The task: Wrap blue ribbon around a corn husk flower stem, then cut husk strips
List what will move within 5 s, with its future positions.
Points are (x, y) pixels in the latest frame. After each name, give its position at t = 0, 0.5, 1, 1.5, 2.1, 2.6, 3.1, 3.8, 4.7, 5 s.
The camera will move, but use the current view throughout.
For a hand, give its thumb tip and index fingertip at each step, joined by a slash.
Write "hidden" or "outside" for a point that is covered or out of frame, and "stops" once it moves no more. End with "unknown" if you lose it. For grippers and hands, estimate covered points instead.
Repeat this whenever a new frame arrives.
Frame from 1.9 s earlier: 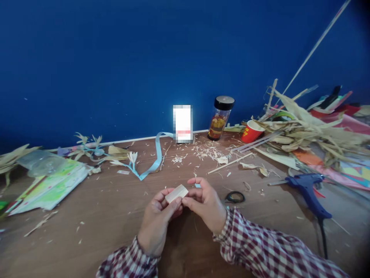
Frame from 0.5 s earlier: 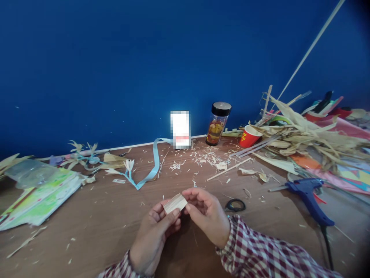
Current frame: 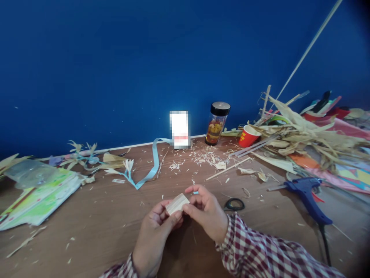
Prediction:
pale rectangular corn husk piece: (177, 204) (181, 203) (179, 207) (176, 208) (178, 210) (163, 199) (161, 199) (150, 194) stops
black-handled scissors: (231, 205) (231, 205) (231, 205) (231, 205) (231, 205) (226, 214) (227, 209) (183, 217) (183, 222) (184, 222)
left hand: (181, 211)/(177, 202) (182, 210)/(178, 196) (183, 215)/(183, 205) (182, 214)/(180, 202) (185, 216)/(183, 221) (171, 203)/(172, 203) (168, 201)/(168, 205) (155, 194)/(152, 201) stops
right hand: (185, 205)/(186, 192) (188, 201)/(191, 190) (188, 204)/(187, 193) (183, 209)/(183, 194) (184, 209)/(184, 198) (240, 212)/(234, 206) (241, 214)/(236, 215) (190, 226)/(179, 215) (195, 230)/(182, 226) (196, 229)/(182, 226)

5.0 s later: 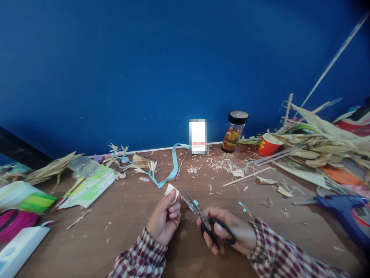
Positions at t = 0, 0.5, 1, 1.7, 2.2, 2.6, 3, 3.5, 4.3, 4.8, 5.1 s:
pale rectangular corn husk piece: (172, 192) (173, 192) (172, 191) (175, 193) (193, 207) (197, 207) (183, 197) (183, 197) (201, 220) (201, 202) (197, 198)
black-handled scissors: (204, 219) (204, 219) (207, 215) (221, 204) (230, 194) stops
narrow cut corn husk strip: hidden hidden hidden hidden hidden hidden (213, 192) (198, 198) stops
left hand: (176, 192)/(174, 197) (180, 194)/(178, 198) (178, 193)/(176, 198) (182, 195)/(180, 198) (202, 212)/(201, 215) (198, 209)/(200, 216) (188, 199)/(188, 206) (187, 199)/(186, 198) (201, 218)/(198, 205) (197, 209)/(196, 202) (196, 208)/(196, 206)
right hand: (216, 227)/(201, 225) (214, 226)/(201, 224) (212, 215)/(204, 218) (228, 200)/(227, 198) (200, 231)/(201, 215) (206, 212)/(204, 210) (215, 197)/(214, 196) (221, 196)/(216, 197) (202, 220)/(197, 214) (204, 205)/(202, 204) (203, 206)/(202, 204)

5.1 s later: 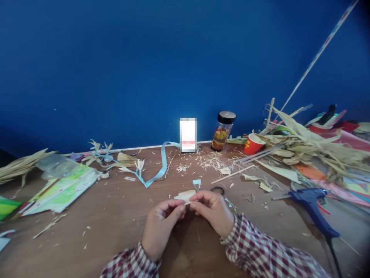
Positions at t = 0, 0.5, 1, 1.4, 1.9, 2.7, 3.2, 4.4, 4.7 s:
pale rectangular corn husk piece: (186, 196) (187, 200) (186, 201) (188, 200) (186, 208) (188, 216) (166, 192) (158, 189) (158, 189)
black-handled scissors: (217, 191) (217, 191) (217, 191) (217, 191) (217, 191) (217, 191) (208, 202) (189, 217) (190, 217)
left hand: (184, 206)/(184, 205) (184, 206)/(182, 206) (185, 206)/(181, 208) (184, 205)/(176, 197) (189, 214)/(186, 202) (191, 216)/(187, 221) (173, 195)/(171, 200) (161, 193)/(161, 193) (161, 193)/(161, 193)
right hand: (191, 204)/(190, 202) (192, 202)/(193, 203) (191, 202)/(194, 203) (193, 199)/(201, 193) (193, 209)/(197, 198) (202, 190)/(201, 187) (213, 212)/(216, 203) (197, 224)/(183, 225) (198, 223)/(183, 225)

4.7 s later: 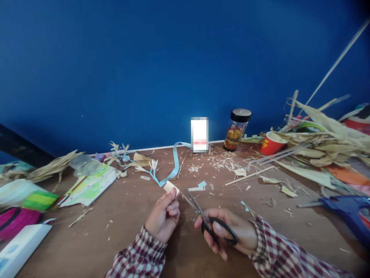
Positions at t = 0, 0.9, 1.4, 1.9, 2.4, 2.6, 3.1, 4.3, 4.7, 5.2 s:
pale rectangular corn husk piece: (172, 188) (173, 189) (174, 190) (172, 190) (170, 187) (169, 188) (174, 189) (195, 206) (189, 200) (200, 211)
black-handled scissors: (205, 219) (205, 218) (206, 217) (207, 217) (215, 208) (215, 205) (210, 221) (211, 231) stops
narrow cut corn husk strip: hidden hidden hidden hidden hidden hidden hidden (207, 200) (212, 192) (212, 192)
left hand: (174, 192)/(174, 193) (176, 191)/(174, 195) (180, 193)/(175, 197) (180, 193)/(174, 196) (175, 190)/(170, 193) (174, 190)/(170, 193) (178, 192)/(174, 196) (195, 204)/(194, 214) (191, 201)/(192, 202) (200, 212)/(198, 197)
right hand: (213, 225)/(198, 226) (214, 225)/(198, 226) (213, 220)/(199, 226) (212, 215)/(201, 228) (210, 216)/(208, 202) (220, 216)/(212, 199) (220, 228)/(218, 220) (211, 202)/(212, 212) (220, 189)/(213, 181) (209, 214)/(203, 205)

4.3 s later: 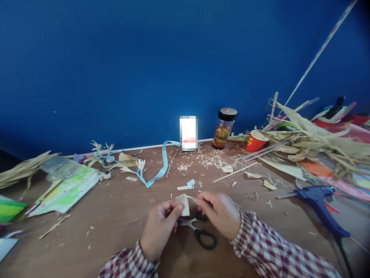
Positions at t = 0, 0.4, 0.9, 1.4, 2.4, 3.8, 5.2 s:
pale rectangular corn husk piece: (183, 205) (178, 200) (188, 210) (190, 199) (188, 202) (188, 207) (191, 214)
left hand: (183, 203)/(182, 213) (178, 201)/(181, 201) (188, 211)/(186, 196) (188, 212)/(186, 198) (186, 206)/(183, 208) (187, 206)/(184, 208) (194, 213)/(190, 217)
right hand: (199, 200)/(200, 210) (208, 187)/(201, 179) (197, 212)/(191, 204) (198, 201)/(195, 198) (194, 201)/(196, 202) (195, 203)/(193, 195) (194, 209)/(197, 195)

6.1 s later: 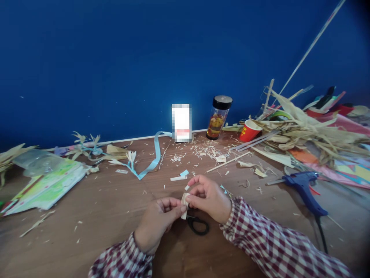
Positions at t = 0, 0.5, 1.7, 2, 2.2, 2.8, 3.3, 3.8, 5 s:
pale rectangular corn husk piece: (185, 205) (184, 205) (143, 174) (138, 174) (141, 175) (150, 179) stops
black-handled scissors: (193, 222) (193, 222) (184, 212) (187, 205) (185, 194) (176, 217) (177, 216) (178, 215) (180, 213)
left hand: (189, 205)/(185, 208) (188, 205)/(183, 210) (147, 177)/(145, 179) (139, 177)/(139, 181) (141, 179)/(142, 182) (149, 181)/(148, 185) stops
right hand: (187, 198)/(189, 186) (189, 190)/(189, 184) (200, 226)/(197, 218) (197, 213)/(193, 211) (189, 209)/(184, 191) (188, 230)/(175, 221) (188, 228)/(175, 223) (190, 227)/(176, 223) (190, 222)/(176, 219)

